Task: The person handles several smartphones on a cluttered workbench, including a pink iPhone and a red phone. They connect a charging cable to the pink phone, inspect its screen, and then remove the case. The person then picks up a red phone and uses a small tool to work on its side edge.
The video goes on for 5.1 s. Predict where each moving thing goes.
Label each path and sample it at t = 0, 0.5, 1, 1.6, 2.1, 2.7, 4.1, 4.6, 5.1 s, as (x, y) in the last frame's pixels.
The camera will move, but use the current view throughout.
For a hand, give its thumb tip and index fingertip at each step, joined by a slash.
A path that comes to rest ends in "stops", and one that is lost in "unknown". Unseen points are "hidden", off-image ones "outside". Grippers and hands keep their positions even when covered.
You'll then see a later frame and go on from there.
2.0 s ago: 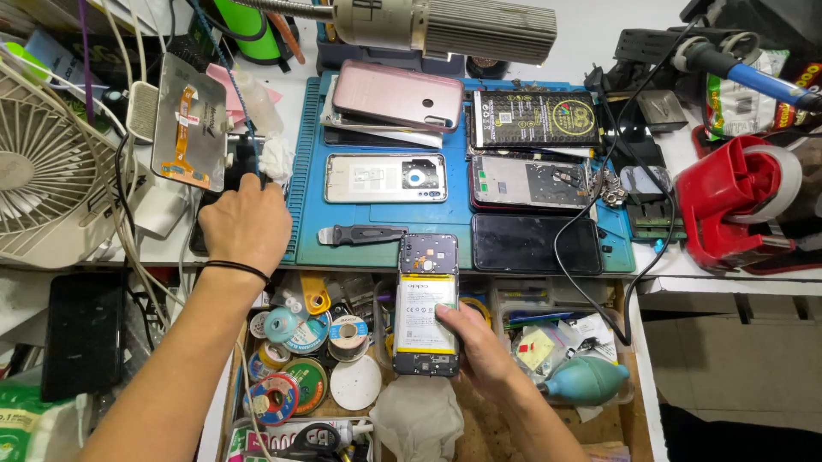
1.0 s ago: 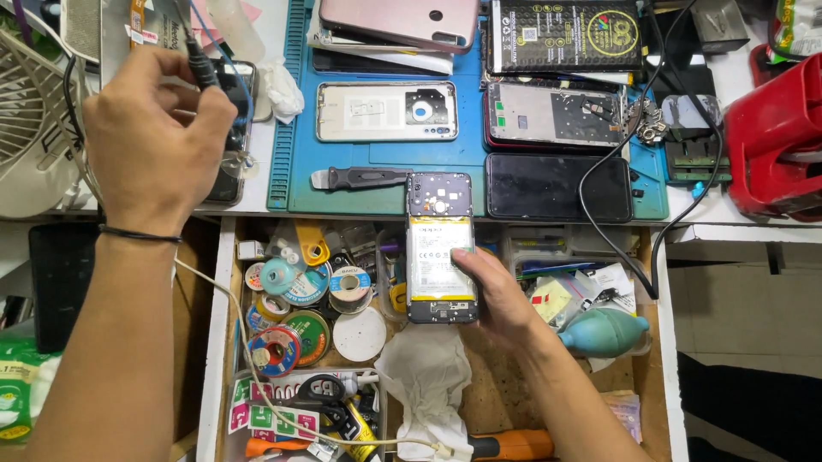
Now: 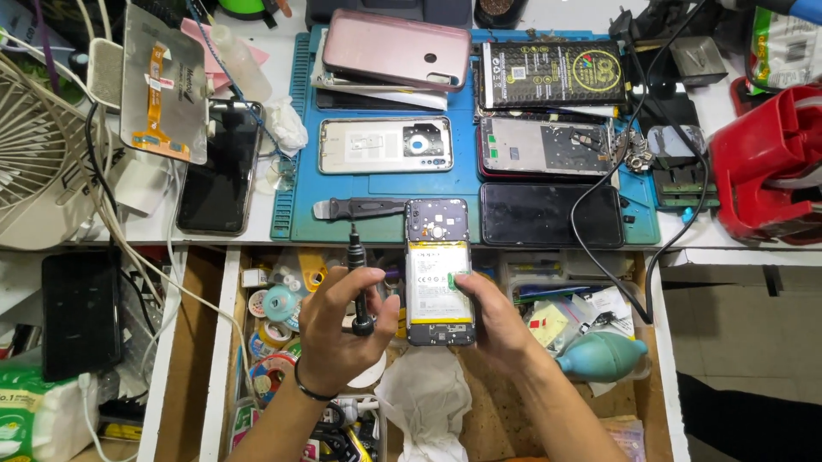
opened phone with exposed battery: (438, 272) (439, 269) (428, 265) (402, 234) (393, 227) stops
small black screwdriver: (358, 280) (358, 210) (316, 243) (296, 251) (334, 198) (366, 190) stops
black-handled pry blade: (357, 208) (383, 206) (307, 185) stops
left hand: (394, 299)/(378, 277) (357, 222)/(346, 224) (350, 246)/(333, 262) (336, 263)/(311, 262) (328, 214)/(339, 186) (350, 211)/(356, 184) (335, 215)/(341, 184) (383, 322)/(395, 293) (327, 292)/(335, 269)
right hand: (455, 275)/(429, 278) (457, 274)/(433, 272) (446, 269)/(426, 271) (406, 252)/(384, 272) (395, 254)/(383, 267) (516, 249)/(487, 255) (456, 306)/(436, 301) outside (528, 293)/(513, 287)

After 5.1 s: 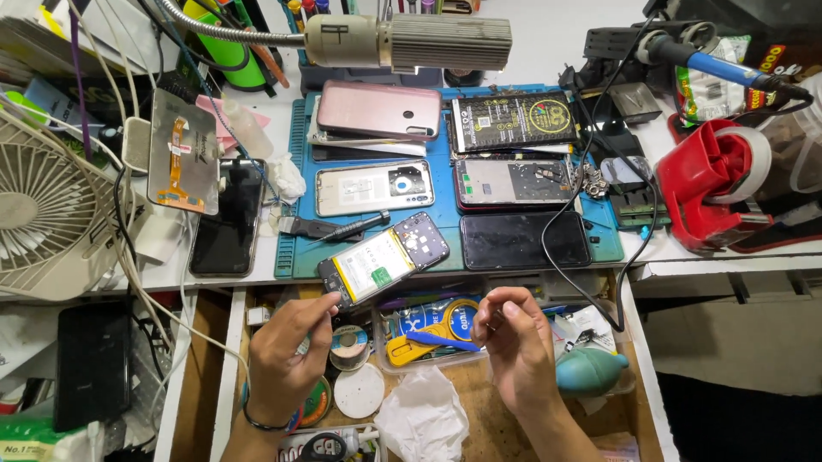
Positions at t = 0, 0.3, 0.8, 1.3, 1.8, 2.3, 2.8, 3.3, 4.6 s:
phone in pale pink case: hidden (731, 311) (722, 313) (393, 328) (442, 379) (414, 360) (426, 347) (433, 349) (485, 328)
left hand: (329, 319)/(335, 296) (321, 313)/(328, 292) (326, 317)/(330, 296) (372, 347)/(378, 305) (413, 360)/(427, 354) (360, 300)/(329, 230) (366, 352)/(361, 319) (379, 371)/(388, 346) (323, 417)/(317, 406)
right hand: (506, 308)/(493, 303) (667, 343)/(603, 240) (748, 379)/(690, 259) (412, 409)/(448, 300) (454, 346)/(436, 346) (443, 348)/(436, 328) (458, 337)/(452, 315) (464, 336)/(457, 307) (486, 334)/(449, 284)

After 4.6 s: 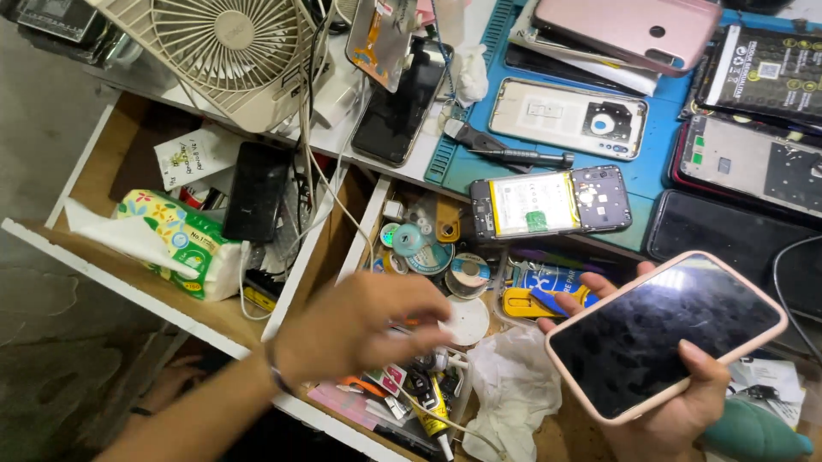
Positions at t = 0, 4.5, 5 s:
phone in pale pink case: (665, 336) outside outside
right hand: (685, 349)/(642, 266) outside outside

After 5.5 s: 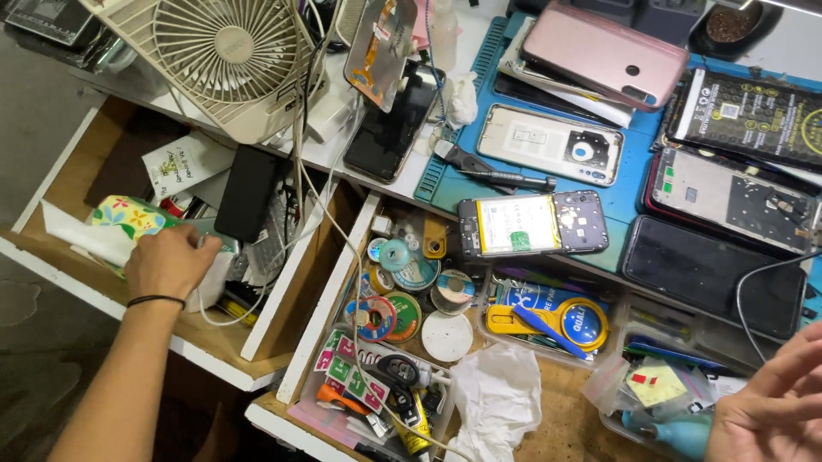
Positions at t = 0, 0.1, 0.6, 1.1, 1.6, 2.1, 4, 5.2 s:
phone in pale pink case: (794, 385) (779, 382) (710, 372) (702, 371) (705, 372) (745, 375) (598, 367) (595, 359)
white charging cable: (208, 314) (223, 300) (459, 314) (446, 316) (442, 316) (432, 314) (377, 337) (380, 336)
left hand: (205, 236)/(199, 240) (197, 224)/(199, 225) (625, 376)/(650, 383) (607, 385)/(639, 387) (609, 387)/(635, 387) (594, 367)/(617, 378) (559, 411)/(545, 301) (577, 404)/(532, 283)

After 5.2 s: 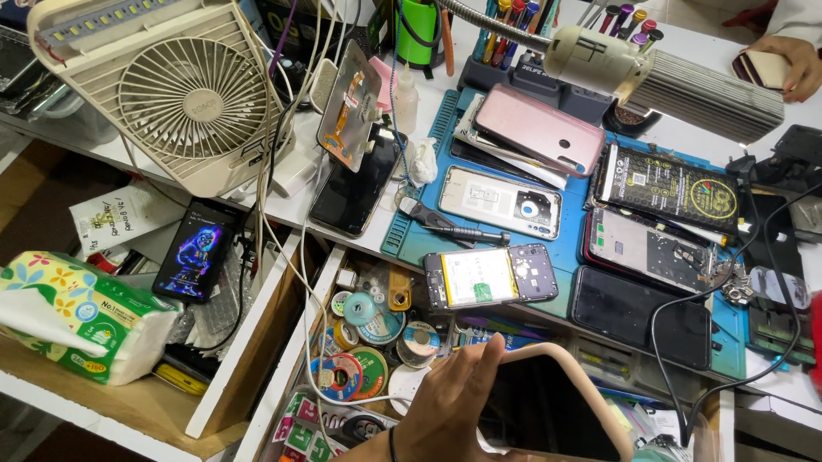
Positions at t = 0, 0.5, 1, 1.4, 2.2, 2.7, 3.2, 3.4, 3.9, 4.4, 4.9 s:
phone in pale pink case: (550, 408) (549, 390) (562, 322) (558, 340) (604, 334) (597, 339) stops
white charging cable: (349, 402) (349, 403) (366, 417) (374, 412) (392, 363) (388, 366) (378, 365) (376, 370) stops
left hand: (537, 453)/(491, 340) (530, 438)/(492, 329) (582, 412)/(485, 254) (564, 432)/(492, 291) (523, 413)/(546, 328) (530, 405)/(541, 326) (521, 390)/(540, 328) (518, 393)/(539, 328) (521, 414)/(539, 331) (528, 419)/(544, 330) (533, 422)/(543, 328)

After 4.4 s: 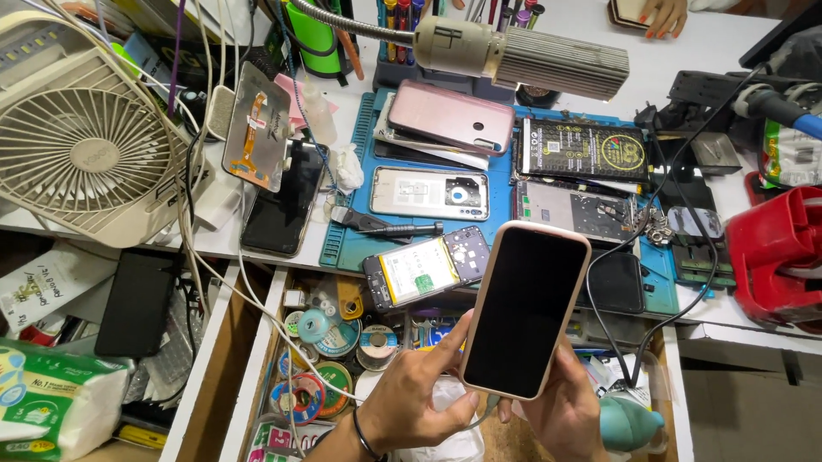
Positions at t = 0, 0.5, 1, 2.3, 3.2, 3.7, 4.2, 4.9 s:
phone in pale pink case: (525, 309) (526, 310) (524, 310) (515, 306) (514, 307) (510, 308) (487, 317) (474, 306)
white charging cable: (324, 381) (321, 384) (320, 386) (324, 384) (327, 386) (333, 396) (330, 408) (324, 413)
left hand: (471, 397)/(471, 309) (475, 400)/(470, 307) (463, 391)/(467, 311) (460, 369)/(468, 309) (460, 367)/(467, 309) (502, 415)/(448, 299) (500, 404)/(451, 297) (494, 384)/(419, 291)
right hand: (559, 346)/(517, 331) (562, 347)/(520, 335) (562, 348)/(527, 326) (547, 340)/(513, 307) (548, 343)/(509, 315) (538, 351)/(521, 301) (515, 369)/(499, 311) (515, 384)/(520, 319)

